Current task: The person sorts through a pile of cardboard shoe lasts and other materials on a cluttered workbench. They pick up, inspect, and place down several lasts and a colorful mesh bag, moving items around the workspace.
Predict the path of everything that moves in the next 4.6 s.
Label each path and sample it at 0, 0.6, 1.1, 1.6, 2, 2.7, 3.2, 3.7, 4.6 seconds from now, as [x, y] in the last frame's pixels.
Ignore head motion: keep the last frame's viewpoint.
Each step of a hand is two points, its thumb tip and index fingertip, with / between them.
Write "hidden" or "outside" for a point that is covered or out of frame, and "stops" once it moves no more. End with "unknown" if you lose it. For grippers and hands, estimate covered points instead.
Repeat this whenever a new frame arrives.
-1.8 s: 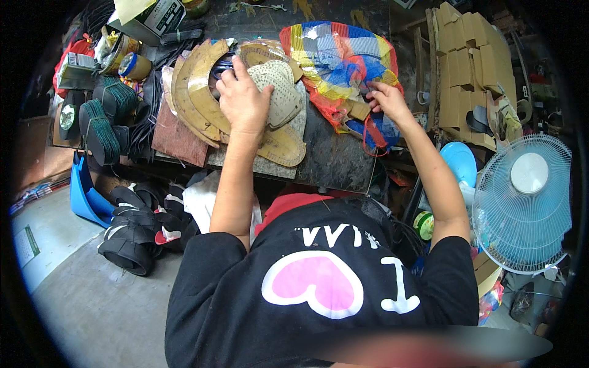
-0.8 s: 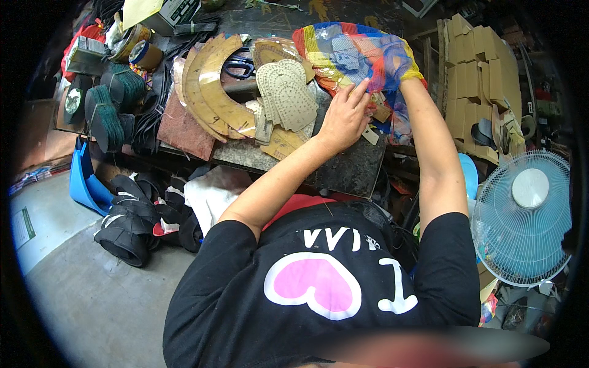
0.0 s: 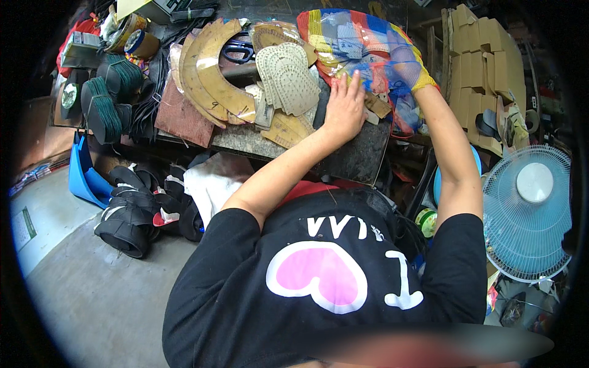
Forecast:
multicolored mesh drawstring bag: [363, 52] [363, 52] [367, 51] [367, 49] [366, 50] [353, 32] [351, 34] [353, 47] [334, 41]
curved cardboard template marked 7: hidden hidden hidden hidden hidden [399, 96] [439, 55] [491, 37] [287, 77]
left hand: [364, 115]/[362, 86] [357, 107]/[355, 77] [378, 115]/[363, 79] [376, 112]/[365, 74] [375, 110]/[367, 72] [372, 75]/[357, 50] [367, 84]/[349, 44] [354, 100]/[345, 81] [289, 75]/[299, 66]
right hand: [385, 49]/[383, 27] [385, 60]/[384, 39] [386, 54]/[380, 38] [385, 52]/[383, 30] [386, 54]/[379, 41] [403, 102]/[401, 84] [447, 67]/[439, 48] [475, 54]/[483, 44] [334, 87]/[328, 79]

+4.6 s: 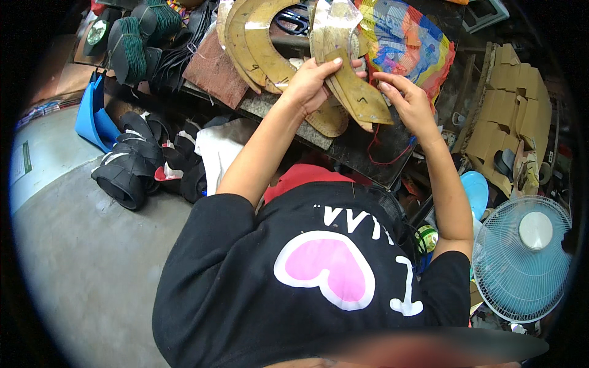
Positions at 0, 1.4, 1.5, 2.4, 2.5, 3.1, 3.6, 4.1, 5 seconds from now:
curved cardboard template marked 7: [339, 61] [321, 56] [321, 56] [196, 62] [195, 62] [189, 67] stops
curved cardboard template marked 5: [353, 68] [381, 49] stops
stack of perforated toe-shaped templates: [339, 60] [339, 60] [339, 60] [339, 60] [339, 60] [339, 60] [338, 57] [367, 52] [379, 60]
gray curved template: [303, 85] [303, 85] [303, 85] [303, 85] [303, 85] [303, 85] hidden hidden [345, 58]
left hand: [340, 59]/[351, 53] [313, 40]/[337, 43] [311, 41]/[338, 43] [198, 54]/[183, 51] [201, 59]/[178, 58] [290, 61]/[281, 50] [327, 65]/[316, 54] [334, 66]/[327, 40] [353, 71]/[354, 59]
right hand: [382, 84]/[376, 74] [390, 60]/[386, 51] [397, 59]/[393, 50] [368, 81]/[362, 69] [374, 77]/[368, 67] [352, 88]/[356, 68] [334, 86]/[355, 53] [372, 61]/[380, 41] [389, 64]/[396, 48]

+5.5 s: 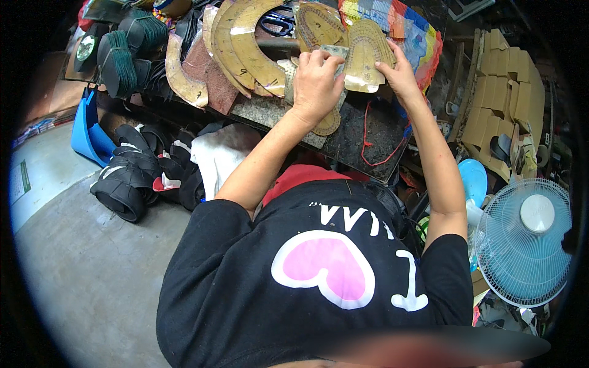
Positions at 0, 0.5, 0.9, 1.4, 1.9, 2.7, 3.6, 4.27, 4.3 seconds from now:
multicolored mesh drawstring bag: [399, 33] [399, 33] [399, 33] [399, 33] [395, 50] [393, 36] [388, 33] stops
curved cardboard template marked 5: [366, 45] [366, 45] [366, 45] [379, 82] [407, 22] [313, 78] [276, 57] [270, 60] [272, 61]
stack of perforated toe-shaped templates: [366, 57] [415, 57] [363, 83] [327, 79] [320, 65] [328, 65] [278, 43] [268, 42] [271, 43]
gray curved template: [331, 57] [333, 69] [317, 77] stops
left hand: [340, 76]/[340, 61] [324, 66]/[325, 55] [356, 80]/[365, 77] [303, 86]/[321, 79] [304, 65]/[315, 59] [315, 78]/[316, 63] [284, 54]/[272, 38] [281, 54]/[275, 43] [282, 55]/[277, 44]
right hand: [376, 59]/[382, 41] [426, 66]/[434, 50] [380, 83]/[377, 61] [377, 62]/[375, 40] [431, 45]/[432, 42] [411, 82]/[410, 76] [451, 60]/[443, 49] [417, 51]/[414, 27] [397, 47]/[392, 27]

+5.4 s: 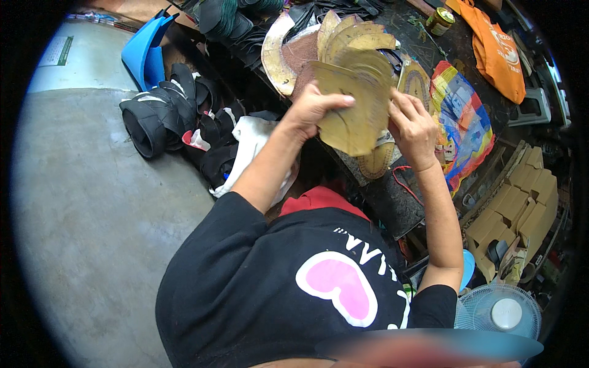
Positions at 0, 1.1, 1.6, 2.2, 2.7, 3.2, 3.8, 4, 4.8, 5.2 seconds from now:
curved cardboard template marked 5: [350, 99] [279, 70] [368, 130] [270, 53] [351, 81] [408, 102] [430, 146] [429, 148] [427, 145] [418, 143]
stack of perforated toe-shaped templates: [361, 88] [294, 56] [383, 128] [284, 50] [365, 74] [419, 98] [438, 142] [436, 145] [433, 142] [426, 139]
tan perforated toe template: [416, 85] [410, 90] [397, 107] hidden hidden hidden hidden hidden hidden hidden
broad tan cardboard template: hidden hidden [415, 82] [406, 87] [417, 88] [439, 98] hidden hidden hidden hidden
left hand: [349, 98]/[350, 79] [289, 60]/[282, 46] [369, 130]/[374, 112] [277, 48]/[271, 39] [359, 76]/[355, 62] [414, 98]/[415, 87] [391, 139]/[398, 121] [383, 152]/[395, 131] [382, 133]/[392, 113] [407, 130]/[411, 121]
right hand: [392, 115]/[389, 103] [415, 106]/[431, 100] [408, 122]/[403, 115] [408, 97]/[434, 89] [418, 96]/[426, 87] [441, 105]/[431, 91] [441, 147]/[438, 138] [439, 150]/[437, 142] [437, 148]/[434, 140] [431, 144]/[422, 136]

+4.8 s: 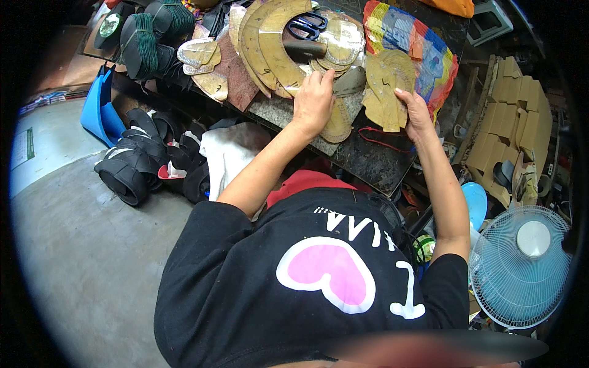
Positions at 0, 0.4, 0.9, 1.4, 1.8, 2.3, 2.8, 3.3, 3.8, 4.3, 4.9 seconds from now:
multicolored mesh drawstring bag: [418, 48] [418, 48] [418, 48] [418, 48] [418, 48] [418, 48] [418, 48] [418, 48] [423, 63] [418, 64] [416, 63]
curved cardboard template marked 5: [385, 90] [373, 91] [382, 89] [386, 80] [391, 81] [387, 76] [400, 73] [341, 52] stops
stack of perforated toe-shaped templates: [390, 85] [379, 85] [387, 83] [393, 73] [400, 75] [392, 70] [406, 67] [345, 47] [339, 54] stops
stack of large crescent cardboard templates: [263, 46] [263, 46] [263, 46] [266, 38] [261, 31] [368, 117] [396, 113] [346, 97] [358, 98] stops
gray curved template: [346, 83] [349, 80] [360, 82] [361, 87] [366, 85] [362, 55] [379, 49] [344, 42] [309, 38] stops
left hand: [332, 96]/[333, 72] [353, 83]/[357, 73] [360, 77]/[369, 78] [279, 54]/[232, 30] [265, 43]/[244, 17] [366, 103]/[371, 73] [359, 77]/[356, 65] [327, 65]/[315, 37] [345, 69]/[350, 56] [346, 68]/[350, 54] [346, 74]/[350, 59]
right hand: [396, 89]/[391, 83] [386, 87]/[375, 82] [386, 90]/[383, 80] [391, 84]/[388, 74] [399, 83]/[393, 71] [397, 78]/[385, 72] [408, 72]/[410, 59] [344, 57]/[373, 40] [373, 90]/[366, 91] [415, 86]/[421, 86] [414, 82]/[418, 85]

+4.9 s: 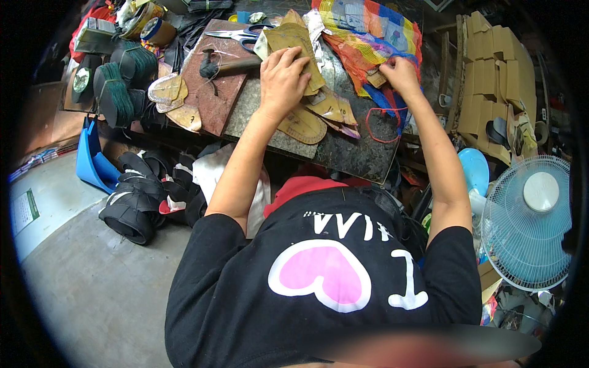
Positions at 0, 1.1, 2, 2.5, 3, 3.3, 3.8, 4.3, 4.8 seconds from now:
multicolored mesh drawstring bag: [370, 44] [371, 39] [370, 30] [371, 28] [371, 23] [372, 21] [371, 21] [369, 26] [362, 14]
left hand: [308, 74]/[307, 58] [306, 77]/[307, 60] [307, 75]/[308, 59] [316, 81]/[308, 57] [305, 92]/[296, 66] stops
right hand: [380, 64]/[386, 65] [376, 76]/[382, 64] [369, 56]/[375, 46] [377, 36]/[376, 24] [366, 36]/[370, 16] [361, 32]/[354, 10] [368, 33]/[365, 15] [387, 34]/[388, 22] [365, 25]/[360, 5]

